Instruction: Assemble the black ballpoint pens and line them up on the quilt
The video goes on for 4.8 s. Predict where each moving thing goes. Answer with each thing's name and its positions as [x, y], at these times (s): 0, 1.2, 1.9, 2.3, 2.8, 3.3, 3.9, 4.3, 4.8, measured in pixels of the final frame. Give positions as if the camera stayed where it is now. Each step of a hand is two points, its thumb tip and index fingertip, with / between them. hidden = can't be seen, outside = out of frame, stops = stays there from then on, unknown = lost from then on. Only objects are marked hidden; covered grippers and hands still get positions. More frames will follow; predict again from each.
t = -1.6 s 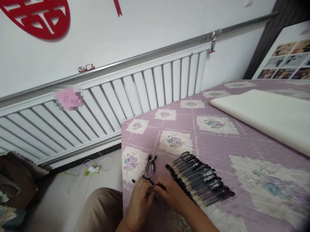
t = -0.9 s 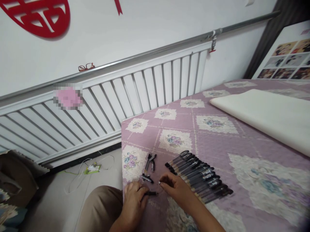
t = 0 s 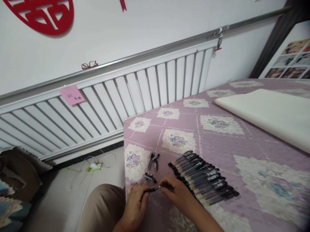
right hand: [162, 187]/[160, 188] [162, 189]/[158, 192] [160, 191]/[157, 192] stops

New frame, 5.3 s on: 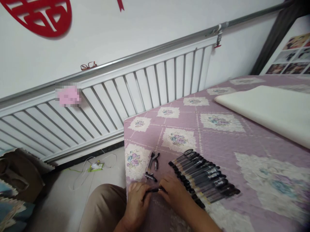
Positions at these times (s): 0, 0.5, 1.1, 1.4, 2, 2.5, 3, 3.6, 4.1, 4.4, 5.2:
black ballpoint pen: [149, 191] [153, 191] [160, 197] [160, 197] [160, 197] [160, 197] [160, 197] [160, 197] [157, 198] [157, 196] [151, 195]
small silver pen tip: hidden hidden hidden hidden [165, 196] [165, 196] [165, 196] [164, 193] [164, 190] [162, 188] hidden
clear pen cap with black clip: [151, 177] [151, 177] [142, 169] [142, 164] [144, 165] stops
clear pen cap with black clip: [156, 164] [156, 164] [156, 164] [156, 164] [156, 164] [156, 164] [158, 164] [162, 179] [173, 181] [171, 186] [157, 190]
left hand: [149, 193]/[152, 190] [144, 179]/[146, 171] [139, 173]/[140, 169] [139, 168]/[140, 165] [139, 169]/[141, 167] [142, 166]/[143, 165] [157, 167]/[155, 166] [159, 182]/[160, 179] [149, 196]/[153, 192] [149, 194]/[152, 195] [148, 195]/[152, 196]
right hand: [161, 191]/[160, 190] [162, 189]/[161, 187] [163, 188]/[161, 187] [163, 188]/[161, 188] [163, 186]/[161, 186] [165, 182]/[163, 183] [167, 179]/[165, 182] [166, 180]/[163, 179] [177, 179]/[174, 175] [176, 183]/[173, 181] [164, 190]/[158, 188]

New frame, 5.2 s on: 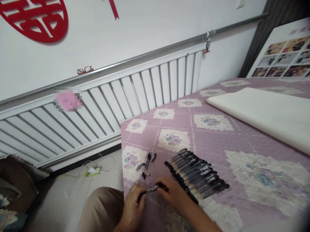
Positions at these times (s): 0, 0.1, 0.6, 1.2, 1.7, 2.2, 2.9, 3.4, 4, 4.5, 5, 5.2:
black ballpoint pen: [146, 191] [147, 191] [160, 173] [183, 155] [181, 157] [181, 157] [181, 157] [185, 152] [181, 157] stops
clear pen cap with black clip: [153, 189] [152, 189] [164, 168] [183, 152] stops
row of capped black pens: [196, 175] [196, 175] [196, 175] [196, 175] [205, 180] [202, 178] [201, 179] [203, 180] [205, 179] [208, 178] stops
left hand: [144, 194]/[148, 195] [145, 194]/[148, 196] [155, 176]/[157, 177] [180, 161]/[180, 160] [199, 196]/[192, 171] [186, 182]/[179, 162] [185, 177]/[178, 160] [190, 166]/[186, 153] [172, 165]/[166, 155] [178, 166]/[171, 156] stops
right hand: [159, 188]/[154, 186] [159, 189]/[154, 187] [190, 163]/[188, 159] [218, 159]/[215, 157] [200, 167]/[200, 157] [198, 168]/[199, 157] [201, 166]/[200, 157] [202, 166]/[200, 159] [206, 159]/[203, 154] [207, 155]/[200, 153] [204, 151]/[198, 149] [200, 149]/[192, 149]

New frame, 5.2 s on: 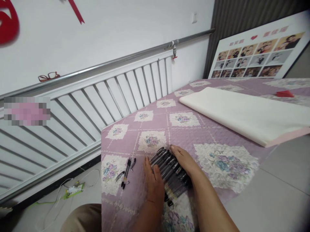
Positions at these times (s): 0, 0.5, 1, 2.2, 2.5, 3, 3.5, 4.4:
left hand: [154, 166]/[147, 157] [153, 168]/[146, 159] [160, 178]/[150, 167] [167, 196]/[161, 177] [165, 214]/[167, 196] [164, 213]/[165, 196] [163, 215]/[162, 194] [162, 214]/[160, 190]
right hand: [171, 146]/[166, 148] [176, 145]/[171, 145] [176, 154]/[174, 151] [189, 156]/[184, 157] [183, 162]/[180, 158] [181, 161]/[179, 160] [178, 162]/[175, 160] [177, 161]/[173, 157]

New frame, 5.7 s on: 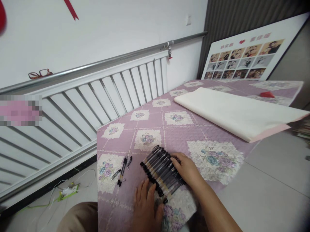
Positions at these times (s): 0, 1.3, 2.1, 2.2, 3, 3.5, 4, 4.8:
black ballpoint pen: [123, 170] [123, 170] [123, 170] [123, 170] [123, 170] [122, 168] [123, 168] [121, 180]
left hand: [156, 207]/[154, 185] [158, 205]/[156, 186] [152, 212]/[157, 199] [148, 210]/[153, 195] [113, 178]/[118, 175] [117, 176]/[120, 174] [117, 176]/[120, 174] [109, 188]/[114, 187]
right hand: [172, 158]/[169, 157] [174, 155]/[172, 155] [148, 182]/[146, 176] [137, 192]/[136, 186] [122, 181]/[120, 177] [123, 180]/[121, 182] [124, 180]/[123, 176] [132, 175]/[134, 171]

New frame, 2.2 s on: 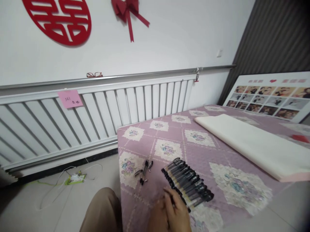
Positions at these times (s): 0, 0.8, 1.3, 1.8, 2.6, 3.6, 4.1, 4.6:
black ballpoint pen: [144, 171] [144, 171] [144, 171] [145, 170] [146, 181] [148, 183] [147, 183] [145, 185]
left hand: [173, 217]/[177, 203] [138, 176]/[142, 175] [141, 176]/[143, 175] [140, 177]/[142, 175] [135, 184]/[140, 186] [136, 185]/[141, 186] [135, 184]/[141, 183] [136, 187]/[141, 186]
right hand: [167, 194]/[164, 189] [148, 182]/[145, 178] [148, 181]/[145, 182] [150, 181]/[148, 177] [158, 179]/[158, 176] [157, 182]/[158, 178] [154, 183]/[155, 183] [151, 182]/[154, 192]

